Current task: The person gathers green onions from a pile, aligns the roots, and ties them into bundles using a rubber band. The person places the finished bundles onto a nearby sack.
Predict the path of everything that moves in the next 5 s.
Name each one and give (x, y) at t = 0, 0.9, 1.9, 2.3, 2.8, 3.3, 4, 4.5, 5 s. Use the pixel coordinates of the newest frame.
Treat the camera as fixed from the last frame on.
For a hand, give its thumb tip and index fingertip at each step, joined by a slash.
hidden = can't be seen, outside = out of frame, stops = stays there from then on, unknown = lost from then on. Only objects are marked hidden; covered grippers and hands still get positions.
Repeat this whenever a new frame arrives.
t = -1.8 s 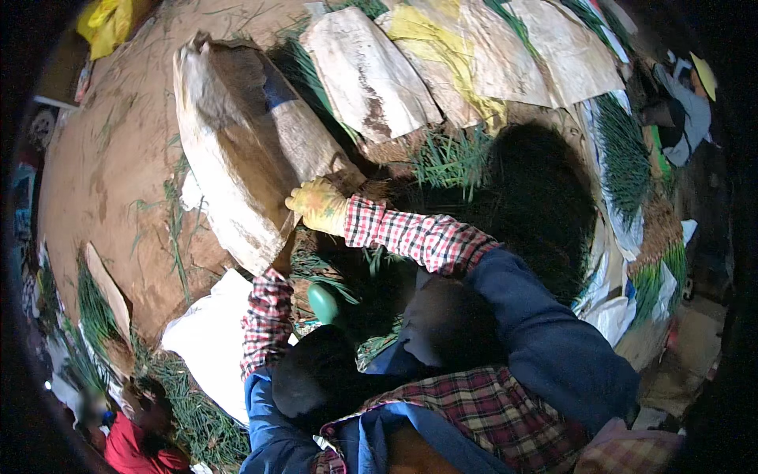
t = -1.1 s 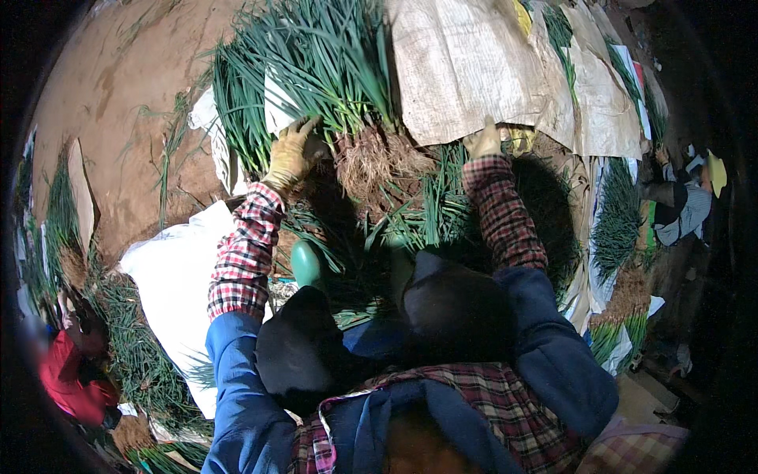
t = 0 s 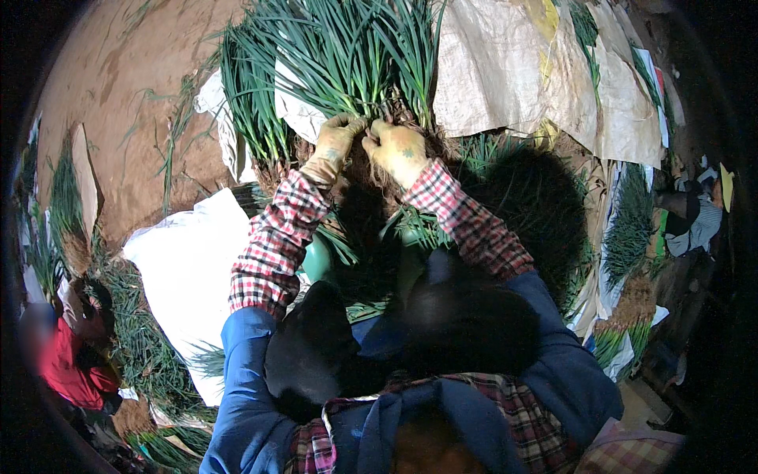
bunch of green onions: (349, 77) (345, 103) (342, 130) (271, 115) (306, 115) (329, 127) (345, 119) (262, 128) (319, 109)
left hand: (363, 120)/(358, 121) (349, 152)/(352, 147) (366, 191)/(361, 187) (313, 146)/(321, 136) (339, 139)/(345, 145) (363, 157)/(368, 164) (359, 166)/(366, 172) (297, 146)/(310, 151) (351, 131)/(353, 136)
right hand: (367, 141)/(379, 134) (364, 129)/(358, 132) (392, 132)/(387, 136) (440, 216)/(449, 210) (368, 117)/(387, 114) (379, 136)/(372, 137) (358, 151)/(359, 146) (376, 198)/(392, 187) (377, 143)/(403, 121)

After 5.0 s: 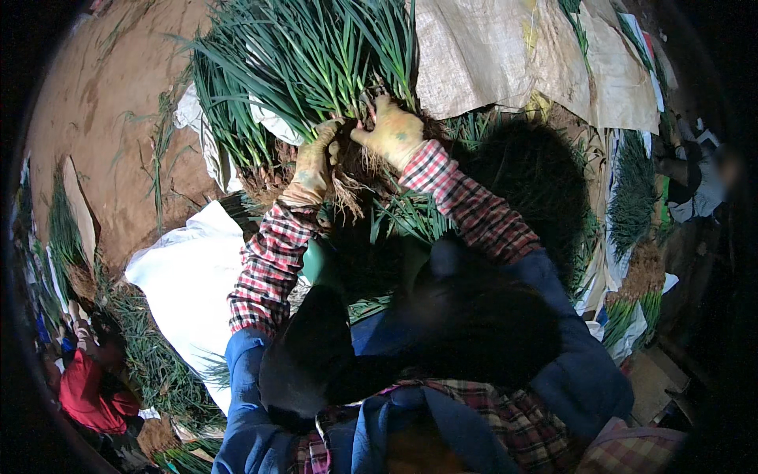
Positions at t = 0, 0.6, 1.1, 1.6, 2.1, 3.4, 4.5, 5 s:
bunch of green onions: (296, 107) (327, 100) (321, 114) (313, 125) (290, 108) (242, 126) (297, 120) (290, 106)
left hand: (333, 125)/(337, 130) (350, 134)/(347, 131) (344, 149)/(343, 144) (331, 159)/(336, 159) (329, 130)/(327, 127) (289, 143)/(304, 129) (331, 156)/(329, 153) (332, 138)/(330, 131)
right hand: (362, 133)/(388, 107) (353, 162)/(366, 144) (348, 130)/(350, 126) (391, 120)/(396, 117) (356, 145)/(361, 136) (362, 136)/(382, 124) (394, 150)/(398, 150) (353, 144)/(366, 141)

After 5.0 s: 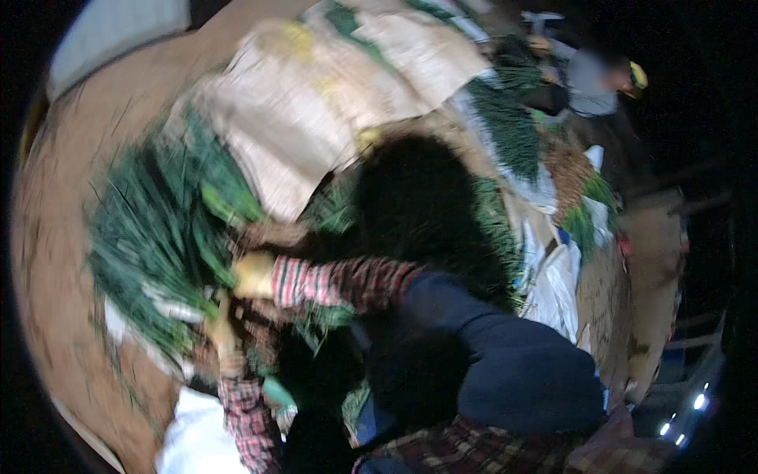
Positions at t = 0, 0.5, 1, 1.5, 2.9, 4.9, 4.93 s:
bunch of green onions: (184, 278) (190, 263) (195, 301) (208, 299) (208, 299) (216, 290) (215, 290)
left hand: (228, 286)/(224, 281) (233, 291)/(225, 281) (222, 314)/(222, 309) (228, 321)/(236, 320) (243, 315)/(245, 317) (245, 315)/(255, 308) (243, 315)/(254, 308)
right hand: (245, 282)/(254, 273) (223, 279)/(231, 277) (249, 261)/(247, 264) (225, 292)/(217, 300) (257, 253)/(254, 255) (273, 273)/(277, 279) (277, 262)/(282, 272)

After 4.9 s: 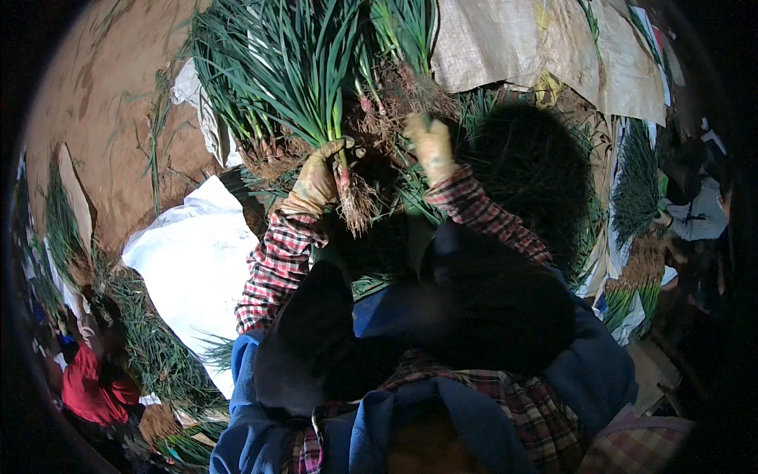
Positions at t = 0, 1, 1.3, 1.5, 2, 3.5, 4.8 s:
bunch of green onions: (322, 107) (322, 79) (323, 83) (299, 88) (318, 76) (311, 91) (276, 116)
left hand: (336, 146)/(351, 147) (354, 107)/(355, 128) (360, 120)/(358, 119) (345, 115)/(354, 124) (346, 115)/(344, 114) (341, 131)/(346, 134) (331, 133)/(332, 134)
right hand: (405, 120)/(402, 132) (359, 121)/(368, 120) (357, 109)/(358, 111) (383, 93)/(383, 91) (345, 93)/(354, 86) (397, 83)/(396, 84) (338, 139)/(351, 137)

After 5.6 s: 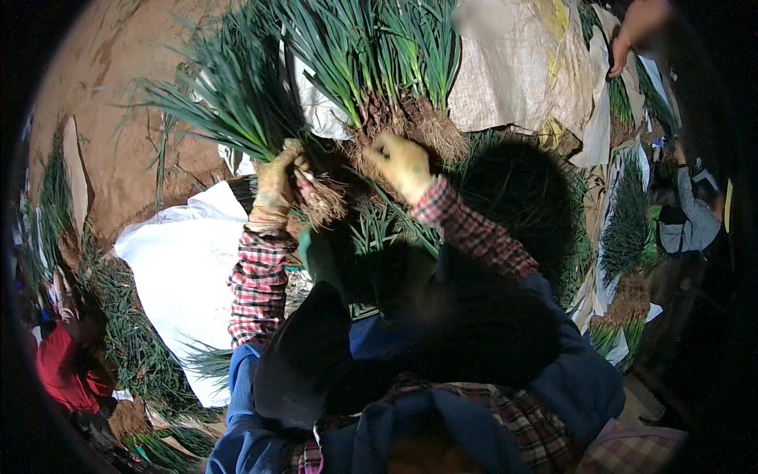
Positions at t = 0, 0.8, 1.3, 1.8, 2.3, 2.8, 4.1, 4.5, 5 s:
bunch of green onions: (245, 124) (269, 121) (304, 112) (304, 134) (292, 132) (284, 118) (337, 126) (337, 125) (228, 100)
left hand: (297, 143)/(300, 147) (317, 141)/(324, 152) (347, 152)/(355, 150) (340, 163)/(344, 161) (327, 162)/(334, 163) (314, 158)/(330, 154) (373, 176)/(369, 171) (373, 173)/(373, 174) (280, 135)/(287, 137)
right hand: (361, 171)/(379, 159) (370, 121)/(377, 115) (348, 159)/(367, 156) (336, 130)/(339, 132) (371, 162)/(374, 155) (427, 105)/(442, 105) (367, 149)/(379, 144) (390, 148)/(385, 154) (389, 206)/(392, 194)

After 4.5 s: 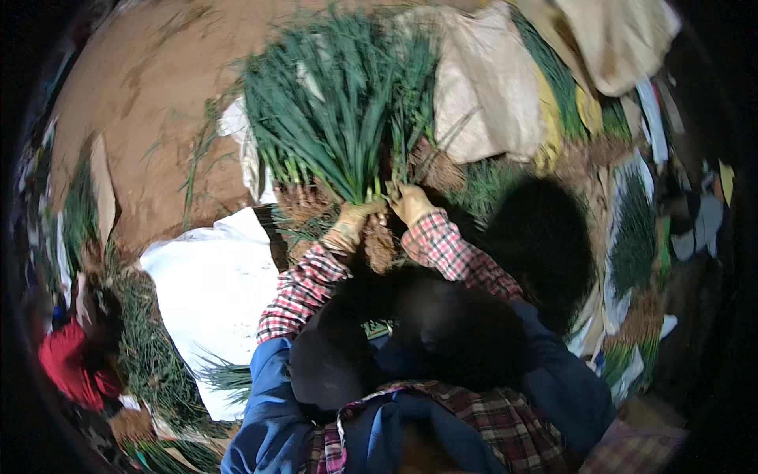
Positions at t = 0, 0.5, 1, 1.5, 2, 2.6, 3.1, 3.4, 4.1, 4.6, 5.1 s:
bunch of green onions: (349, 160) (258, 137) (327, 149) (338, 138) (272, 131) (292, 163) (312, 159) (301, 163) (339, 149) (352, 157) (347, 157)
left hand: (382, 201)/(382, 203) (301, 167)/(308, 169) (362, 197)/(358, 187) (368, 186)/(367, 183) (315, 171)/(327, 161) (325, 182)/(330, 184) (347, 184)/(351, 193) (336, 181)/(338, 192) (381, 174)/(382, 171) (366, 186)/(381, 185) (373, 188)/(375, 184)
right hand: (397, 180)/(392, 185) (398, 232)/(400, 221) (366, 172)/(371, 172) (399, 160)/(398, 160) (399, 229)/(403, 225) (446, 183)/(447, 181) (416, 152)/(425, 146) (388, 159)/(399, 148) (415, 167)/(421, 159) (390, 172)/(388, 174) (384, 177)/(389, 176)

